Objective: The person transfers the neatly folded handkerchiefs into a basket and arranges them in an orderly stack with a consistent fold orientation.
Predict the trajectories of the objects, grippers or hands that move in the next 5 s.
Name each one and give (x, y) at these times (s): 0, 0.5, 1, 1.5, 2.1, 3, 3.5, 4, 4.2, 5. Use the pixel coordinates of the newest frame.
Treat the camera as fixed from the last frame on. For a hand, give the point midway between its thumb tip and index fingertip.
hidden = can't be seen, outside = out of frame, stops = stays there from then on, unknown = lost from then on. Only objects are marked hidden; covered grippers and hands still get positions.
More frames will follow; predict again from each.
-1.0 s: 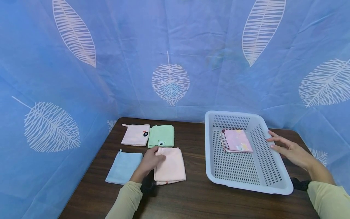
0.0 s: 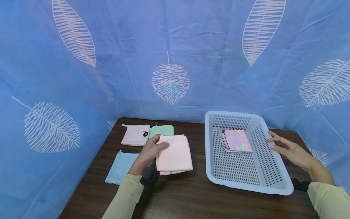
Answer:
folded peach handkerchief: (174, 154) (177, 149) (184, 143) (194, 137) (208, 133) (223, 135) (230, 134) (234, 131) (236, 131) (238, 130)
left hand: (173, 142) (176, 136) (183, 129) (192, 123) (206, 120) (222, 121) (226, 121) (228, 117) (231, 118) (231, 117)

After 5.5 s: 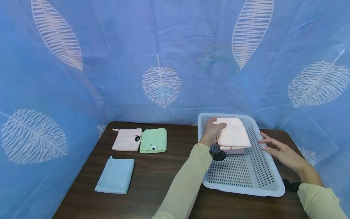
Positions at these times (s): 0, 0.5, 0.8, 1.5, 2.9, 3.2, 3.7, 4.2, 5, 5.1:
folded peach handkerchief: (233, 133) (235, 132) (235, 133) (235, 137) (231, 140) (232, 140) (231, 143) stops
left hand: (226, 120) (228, 121) (229, 122) (230, 126) (227, 127) (229, 127) (234, 126) (239, 125) (242, 120) (242, 119)

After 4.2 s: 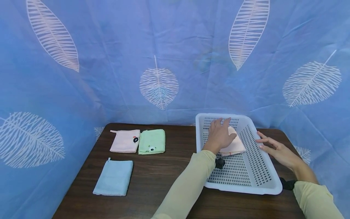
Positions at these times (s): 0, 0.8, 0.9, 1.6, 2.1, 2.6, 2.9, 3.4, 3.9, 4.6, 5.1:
left hand: (236, 124) (240, 120) (239, 119) (230, 113) (216, 111) (209, 111) unknown

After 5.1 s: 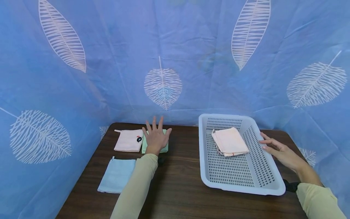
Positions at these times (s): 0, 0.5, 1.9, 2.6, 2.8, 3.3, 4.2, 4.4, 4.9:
left hand: (170, 122) (165, 126) (159, 138) (160, 139) (160, 137) (158, 139) (162, 144) (161, 142) (159, 139)

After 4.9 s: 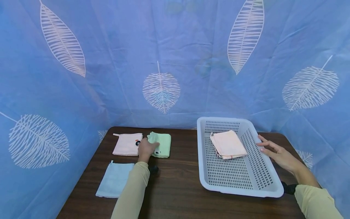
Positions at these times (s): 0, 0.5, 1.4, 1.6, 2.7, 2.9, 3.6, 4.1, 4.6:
folded green handkerchief with cartoon eye: (160, 145) (160, 144) (162, 138) (164, 135) (176, 127) (180, 125) (186, 123) (195, 123) (203, 123)
left hand: (157, 142) (158, 141) (161, 134) (162, 131) (174, 122) (178, 120) (184, 118) (191, 118) (199, 118)

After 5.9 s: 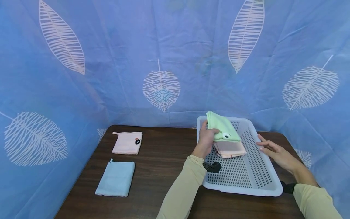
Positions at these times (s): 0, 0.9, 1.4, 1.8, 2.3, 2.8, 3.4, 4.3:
folded green handkerchief with cartoon eye: (224, 128) (234, 129) (232, 131) (232, 134) (232, 138) (231, 140) (231, 140) (235, 140)
left hand: (219, 124) (227, 126) (227, 129) (228, 132) (228, 136) (222, 138) (224, 134) (238, 127)

